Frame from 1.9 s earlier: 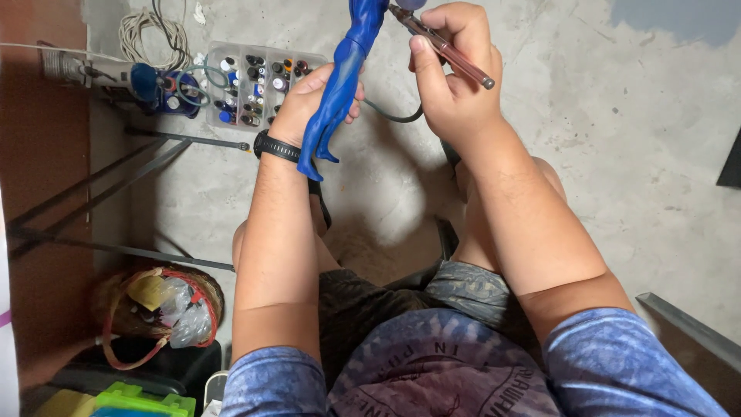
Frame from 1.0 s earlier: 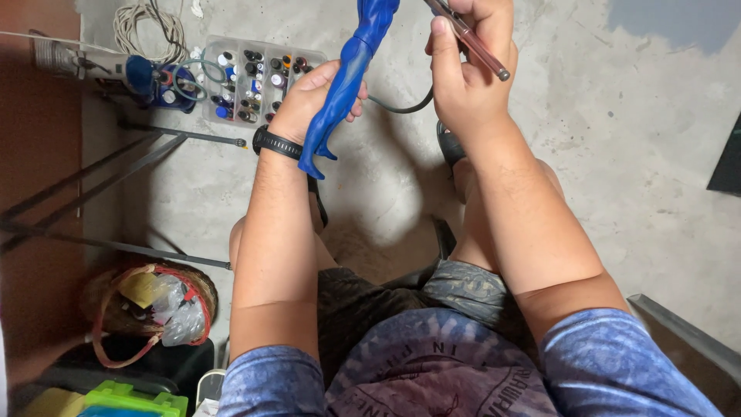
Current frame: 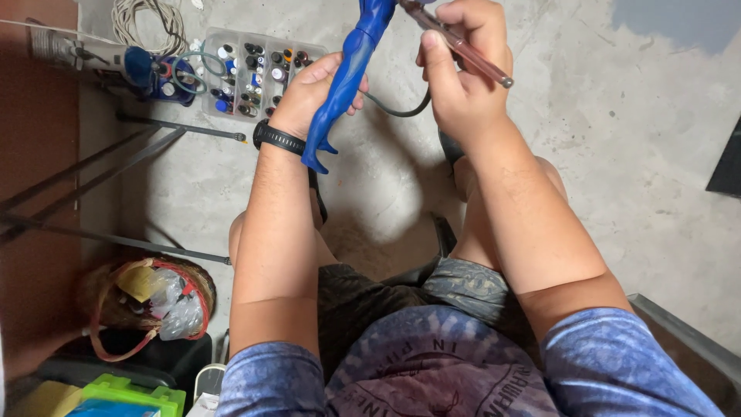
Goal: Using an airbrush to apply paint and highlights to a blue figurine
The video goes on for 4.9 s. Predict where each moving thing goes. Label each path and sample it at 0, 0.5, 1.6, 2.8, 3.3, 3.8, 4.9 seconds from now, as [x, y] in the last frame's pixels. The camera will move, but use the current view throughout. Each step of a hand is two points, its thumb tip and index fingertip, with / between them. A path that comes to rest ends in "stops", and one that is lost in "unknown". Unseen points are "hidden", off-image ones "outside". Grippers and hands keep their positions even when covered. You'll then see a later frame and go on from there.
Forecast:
blue humanoid figurine: [360, 44] [292, 21] [238, 10] outside outside outside [317, 49]
airbrush with red handle and paint cup: [454, 42] [491, 6] [480, 1] [473, 1] [470, 4] [469, 4] [444, 73]
left hand: [351, 70]/[363, 67] [292, 45]/[324, 30] [249, 59]/[270, 6] [192, 29]/outside [223, 36]/outside [236, 37]/outside [306, 77]/[310, 42]
right hand: [433, 35]/[447, 21] outside outside [462, 2]/outside [458, 1]/outside outside [430, 64]/[435, 42]

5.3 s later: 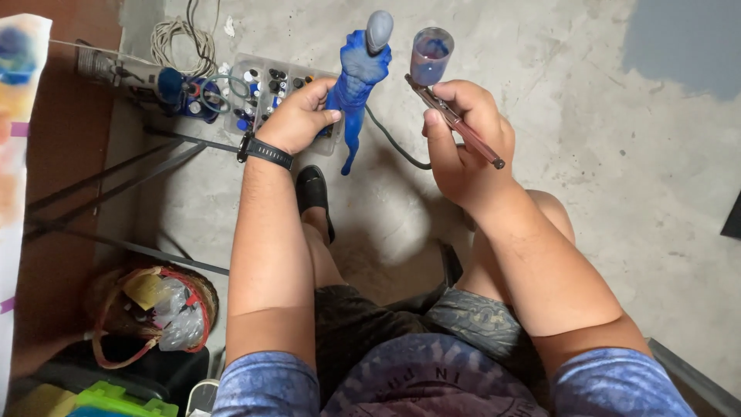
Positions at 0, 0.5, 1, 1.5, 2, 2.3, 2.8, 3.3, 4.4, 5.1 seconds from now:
blue humanoid figurine: [353, 90] [352, 94] [352, 94] [354, 95] [348, 81] [351, 83] [350, 84] [321, 62] [305, 51] [303, 56]
airbrush with red handle and paint cup: [452, 119] [444, 118] [446, 115] [454, 106] [440, 114] [437, 112] [436, 114] [438, 119] [433, 123] [446, 116]
left hand: [338, 114]/[350, 85] [338, 115]/[349, 92] [337, 114]/[349, 92] [337, 114]/[348, 93] [328, 100]/[337, 77] [330, 102]/[340, 78] [329, 105]/[339, 79] [293, 89]/[306, 54] [274, 78]/[289, 48] [264, 80]/[282, 61]
right hand: [436, 106]/[440, 92] [429, 113]/[438, 98] [429, 113]/[438, 98] [438, 103]/[447, 85] [423, 110]/[432, 87] [420, 110]/[428, 93] [418, 109]/[426, 95] [419, 115]/[429, 93] [417, 119]/[427, 103] [428, 114]/[441, 99]

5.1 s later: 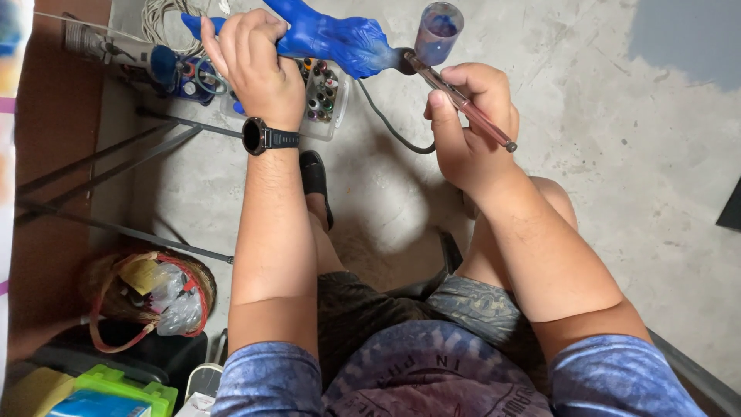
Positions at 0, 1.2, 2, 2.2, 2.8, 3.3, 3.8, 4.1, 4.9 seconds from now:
blue humanoid figurine: [306, 32] outside [257, 8] [295, 22] [344, 38] [341, 41] [333, 51] [335, 58] [335, 109]
airbrush with red handle and paint cup: [456, 97] [479, 44] [454, 51] [434, 61] [417, 79] [417, 82] [417, 85] [416, 89] [425, 94]
left hand: [264, 58]/[284, 38] [229, 32]/[201, 12] [283, 43]/[250, 12] [316, 52]/[288, 19] [358, 74]/[337, 39] [340, 62]/[334, 36] [339, 92]/[335, 80] [305, 85]/[289, 77] [312, 114]/[319, 106]
right hand: [438, 95]/[451, 80] [466, 39]/[474, 18] [439, 51]/[427, 42] [408, 68]/[408, 50] [383, 92]/[392, 76] [381, 98]/[395, 82] [382, 101]/[396, 82] [389, 102]/[400, 83] [398, 126]/[407, 97]

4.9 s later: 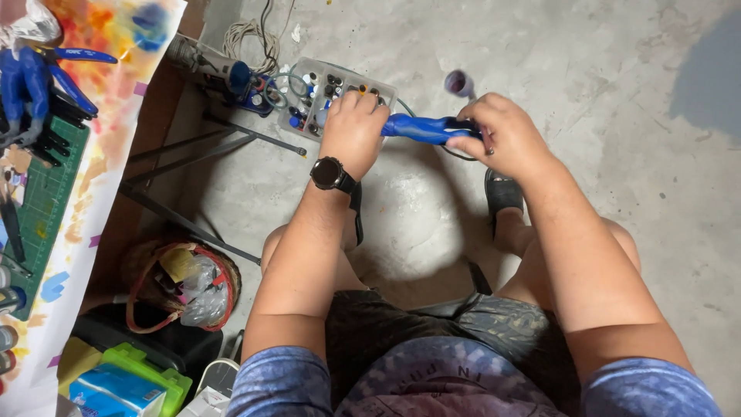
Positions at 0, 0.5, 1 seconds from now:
blue humanoid figurine: [394, 125] [382, 99] [410, 81]
airbrush with red handle and paint cup: [478, 120] [543, 84] [526, 95]
left hand: [371, 128]/[379, 122] [383, 121]/[378, 114] [414, 99]/[409, 102]
right hand: [449, 146]/[460, 122] [529, 79]/[517, 70] [512, 91]/[524, 72]

